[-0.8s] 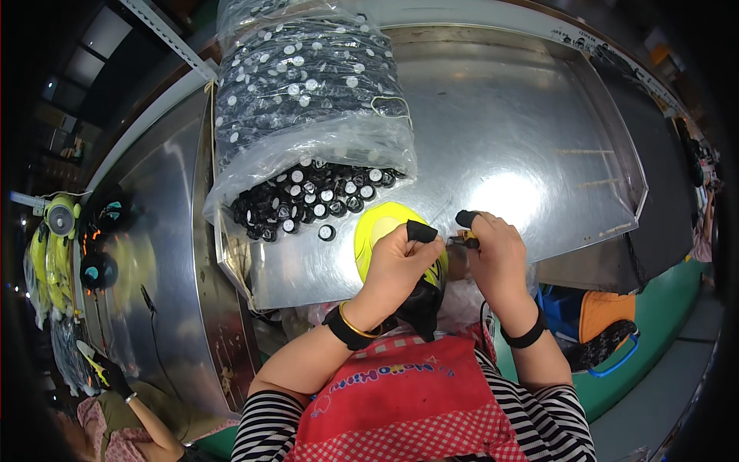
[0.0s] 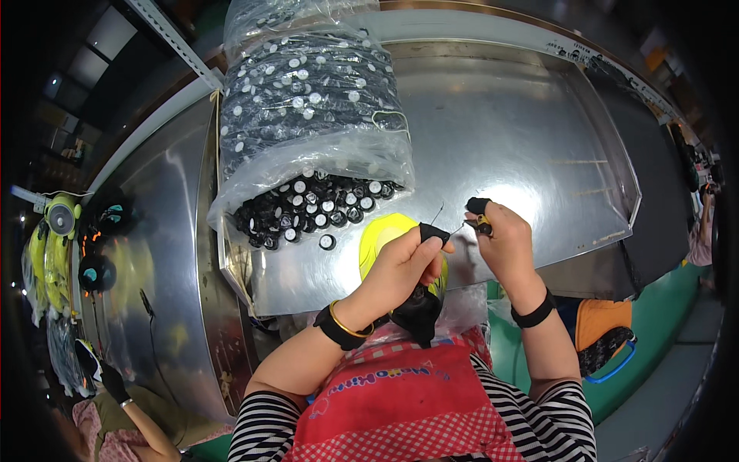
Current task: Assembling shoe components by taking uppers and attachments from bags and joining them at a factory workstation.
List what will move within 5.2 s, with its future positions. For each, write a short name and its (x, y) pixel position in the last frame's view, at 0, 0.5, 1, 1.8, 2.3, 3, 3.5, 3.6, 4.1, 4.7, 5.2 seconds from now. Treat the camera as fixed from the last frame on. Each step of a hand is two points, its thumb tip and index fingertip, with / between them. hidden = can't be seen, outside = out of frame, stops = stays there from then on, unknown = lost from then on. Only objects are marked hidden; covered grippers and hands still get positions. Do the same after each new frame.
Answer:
neon yellow and black shoe: (402, 266) (402, 266) (402, 266) (402, 266) (402, 266) (410, 271) (425, 275) (426, 273) (402, 268) (405, 277) (396, 268)
small black and yellow hand tool: (480, 226) (456, 220) (457, 244) (448, 249) (449, 247) (474, 259) (457, 301) (472, 302) (445, 294) (471, 293) (463, 312)
black round lacing dial: hidden hidden (435, 259) (438, 258) (439, 257) (430, 282) (408, 232) (404, 230) (397, 215) (436, 289) (425, 287)
left hand: (438, 242)/(449, 252) (437, 228)/(450, 248) (425, 244)/(428, 273) (435, 259)/(433, 285) (433, 255)/(433, 283) (423, 292)/(420, 275) (415, 239)/(410, 236) (413, 237)/(412, 239) (404, 225)/(404, 217) (389, 290)/(371, 265) (381, 278)/(400, 264)
right hand: (477, 219)/(475, 211) (450, 221)/(450, 206) (449, 238)/(434, 227) (462, 231)/(427, 229) (463, 229)/(432, 231) (436, 268)/(436, 265) (421, 315)/(423, 303) (435, 301)/(439, 287) (412, 304)/(417, 278) (440, 303)/(441, 286) (437, 301)/(437, 287)

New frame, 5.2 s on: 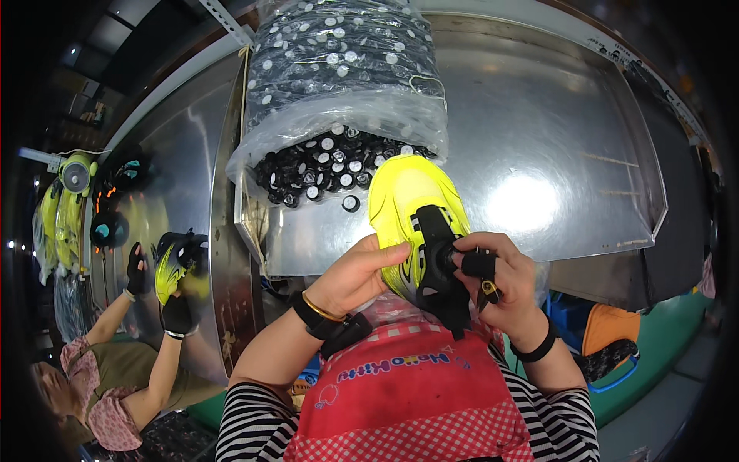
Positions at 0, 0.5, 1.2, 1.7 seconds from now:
neon yellow and black shoe: (423, 234) (410, 223) (355, 191) (125, 201)
small black and yellow hand tool: (487, 291) (486, 292) (479, 262) (446, 290)
left hand: (405, 244)/(426, 233) (392, 235)/(418, 218) (330, 219)/(352, 194) (397, 308)/(391, 278)
right hand: (461, 276)/(464, 261) (449, 269)/(457, 255) (435, 244)/(444, 200) (443, 298)/(439, 286)

